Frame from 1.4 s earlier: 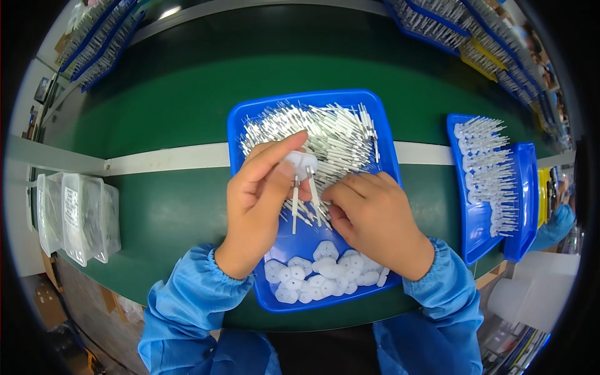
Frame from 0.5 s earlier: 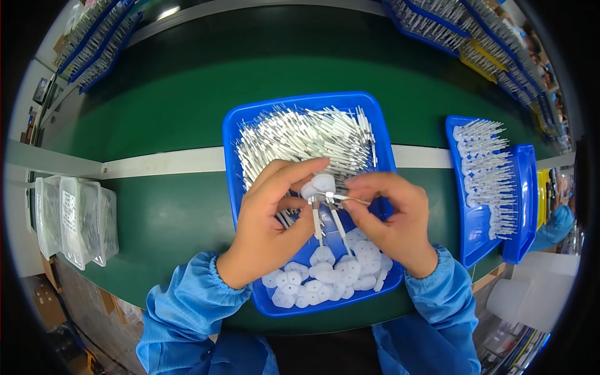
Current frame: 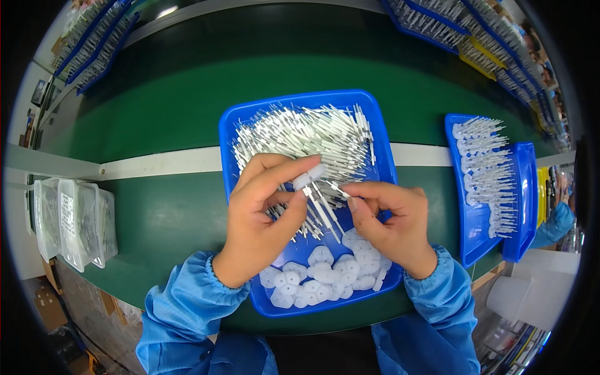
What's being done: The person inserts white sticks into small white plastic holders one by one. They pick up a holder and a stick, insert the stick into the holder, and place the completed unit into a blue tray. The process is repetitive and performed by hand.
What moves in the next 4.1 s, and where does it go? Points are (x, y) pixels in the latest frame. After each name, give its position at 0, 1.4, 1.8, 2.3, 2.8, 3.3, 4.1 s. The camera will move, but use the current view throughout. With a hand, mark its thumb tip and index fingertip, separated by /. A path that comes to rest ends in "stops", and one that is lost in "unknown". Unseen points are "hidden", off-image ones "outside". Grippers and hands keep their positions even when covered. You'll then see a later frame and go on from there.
white plastic holder with sticks: (308, 176) (322, 196) (330, 189) (337, 208) (346, 217) (363, 215) (361, 214)
white stick with metal tip: (347, 195) (352, 203) (359, 202) hidden hidden hidden hidden
left hand: (300, 197)/(315, 158) (307, 210)/(329, 177) (326, 219)/(331, 169) (330, 226)/(338, 189) (333, 231)/(351, 199) (326, 231)/(364, 182) (342, 212)/(358, 199)
right hand: (348, 205)/(344, 185) (335, 203)/(342, 197) (340, 203)/(344, 194) (344, 214)/(346, 189) (354, 227)/(354, 201) (382, 227)/(385, 220) (371, 216)/(377, 207)

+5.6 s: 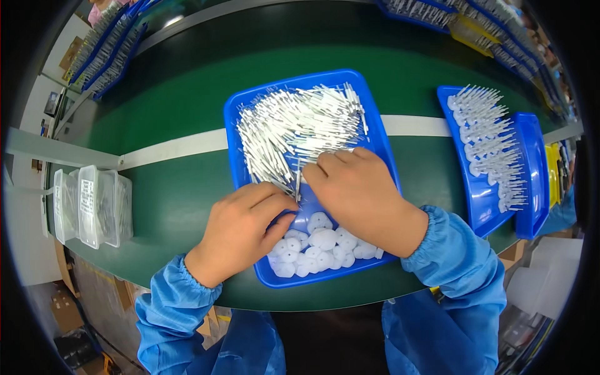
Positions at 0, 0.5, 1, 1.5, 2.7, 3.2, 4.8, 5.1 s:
white plastic holder: hidden hidden (292, 143) (298, 139) (310, 149) (318, 153) (299, 145) (297, 141)
white stick with metal tip: hidden (357, 169) (364, 163) (338, 156) (333, 149) (347, 159) (316, 182) (319, 171)
left hand: (287, 221)/(292, 210) (310, 232)/(322, 218) (289, 158)/(291, 140) (297, 151)/(295, 123) (303, 165)/(311, 131) (320, 177)/(318, 136) (301, 158)/(303, 131) (297, 155)/(299, 126)
right hand: (326, 187)/(324, 181) (365, 175)/(367, 170) (357, 173)/(361, 159) (332, 157)/(329, 142) (326, 154)/(333, 147) (330, 164)/(333, 154) stops

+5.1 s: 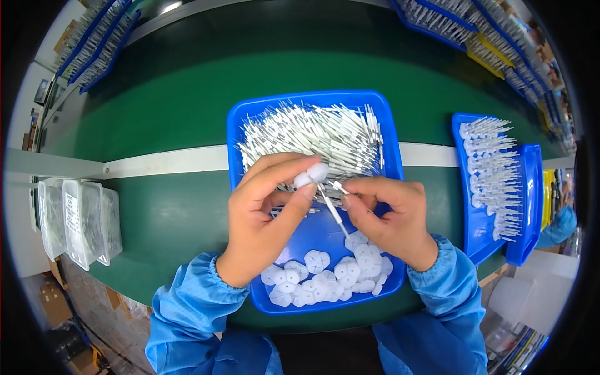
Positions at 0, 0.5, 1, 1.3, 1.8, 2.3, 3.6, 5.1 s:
white plastic holder: (311, 175) (324, 186) (330, 196) (328, 199) (328, 195) (337, 207) (322, 182) (324, 196)
white stick with metal tip: (334, 212) (341, 217) (343, 213) (343, 217) hidden hidden (316, 219) (338, 223)
white stick with metal tip: (347, 192) (349, 195) (353, 201) (353, 202) hidden hidden (334, 219) (345, 221)
white stick with metal tip: hidden hidden hidden hidden hidden hidden (360, 194) (347, 196)
left hand: (310, 190)/(316, 159) (317, 199)/(333, 168) (320, 206)/(336, 177) (321, 210)/(334, 180) (327, 216)/(331, 179) (330, 221)/(343, 194) (310, 204)/(330, 156) (312, 210)/(331, 177)
right hand: (343, 201)/(343, 187) (339, 199)/(341, 190) (336, 199)/(344, 195) (335, 202)/(342, 198) (346, 204)/(351, 178) (346, 213)/(350, 186) (353, 201)/(358, 185) (342, 202)/(350, 196)

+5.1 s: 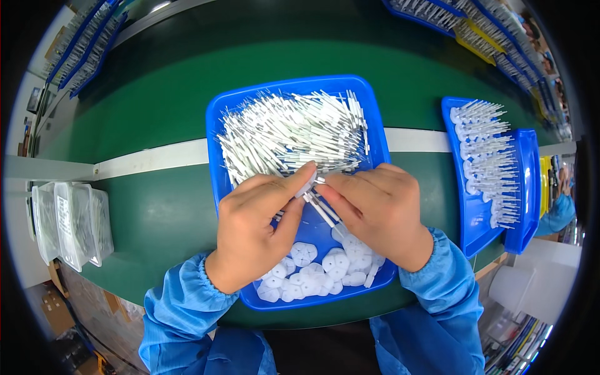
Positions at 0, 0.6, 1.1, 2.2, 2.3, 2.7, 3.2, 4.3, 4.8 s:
white plastic holder: (307, 185) (310, 186) (323, 198) (333, 212) (333, 213) (321, 213) (330, 223) (483, 211) (487, 211)
left hand: (295, 200)/(311, 164) (313, 208)/(309, 164) (318, 217)/(329, 178) (320, 224)/(341, 193) (319, 224)/(341, 193) (296, 236)/(321, 186) (312, 218)/(319, 207) (442, 360)/(476, 369) (265, 247)/(270, 238)
right hand: (326, 191)/(333, 184) (333, 193)/(338, 171) (335, 198)/(340, 178) (339, 225)/(339, 194) (341, 224)/(340, 194) (343, 222)/(340, 213) (340, 222)/(343, 215) (477, 229)/(484, 222) (406, 245)/(411, 241)

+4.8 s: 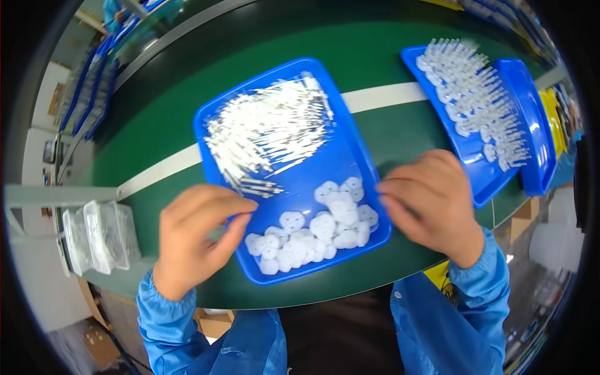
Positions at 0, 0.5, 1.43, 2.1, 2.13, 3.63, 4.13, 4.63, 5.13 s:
white plastic holder: hidden hidden (282, 152) (287, 150) (287, 150) (304, 164) (307, 171) (255, 147) (271, 152)
white stick with metal tip: hidden hidden (327, 160) (327, 155) (327, 156) hidden hidden (278, 178) (287, 184)
left hand: (245, 214)/(244, 202) (298, 206)/(298, 186) (279, 170)/(281, 132) (284, 169)/(285, 135) (284, 169)/(285, 135) (296, 185)/(296, 150) (297, 188)/(299, 158) (259, 160)/(249, 142) (272, 164)/(269, 138)
right hand: (394, 195)/(394, 188) (305, 154)/(297, 144) (316, 170)/(314, 155) (313, 162)/(315, 147) (313, 163)/(316, 149) (314, 172)/(310, 145) (316, 181)/(309, 153) (326, 163)/(322, 154) (328, 151)/(326, 143)

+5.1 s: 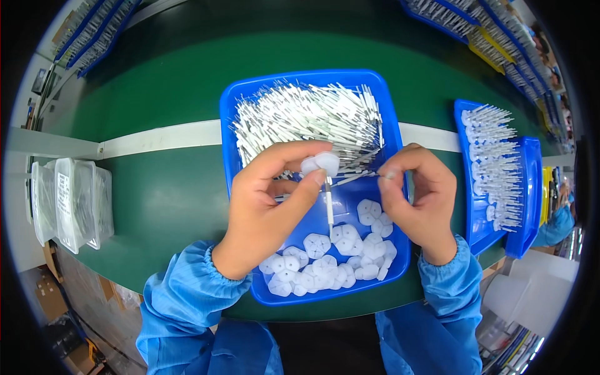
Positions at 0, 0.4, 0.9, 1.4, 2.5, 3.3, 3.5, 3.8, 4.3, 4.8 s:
white plastic holder: (320, 165) (332, 174) (327, 166) (335, 174) (347, 187) (354, 203) (279, 139) (277, 152) (311, 171) (311, 176)
white stick with metal tip: (329, 205) (341, 210) (343, 199) (344, 209) (361, 210) (297, 203) (280, 201) (253, 197) (301, 208) (317, 217)
white stick with metal tip: (373, 174) (365, 194) (356, 187) (355, 188) hidden hidden hidden (270, 190) (325, 208) (331, 212)
white stick with metal tip: hidden hidden hidden hidden hidden hidden hidden hidden (360, 183) (354, 196)
left hand: (318, 179)/(322, 149) (326, 188)/(334, 159) (316, 182)/(331, 150) (323, 187)/(340, 158) (339, 211)/(343, 168) (337, 217)/(360, 182) (286, 169)/(290, 126) (261, 144)/(271, 119) (305, 190)/(320, 139) (297, 195)/(318, 148)
right hand: (378, 182)/(382, 176) (357, 199)/(361, 185) (357, 201)/(353, 184) (348, 195)/(351, 189) (354, 194)/(362, 181) (364, 209)/(372, 187) (360, 209)/(364, 202) (303, 203)/(302, 200) (353, 192)/(360, 176) (344, 201)/(348, 185)

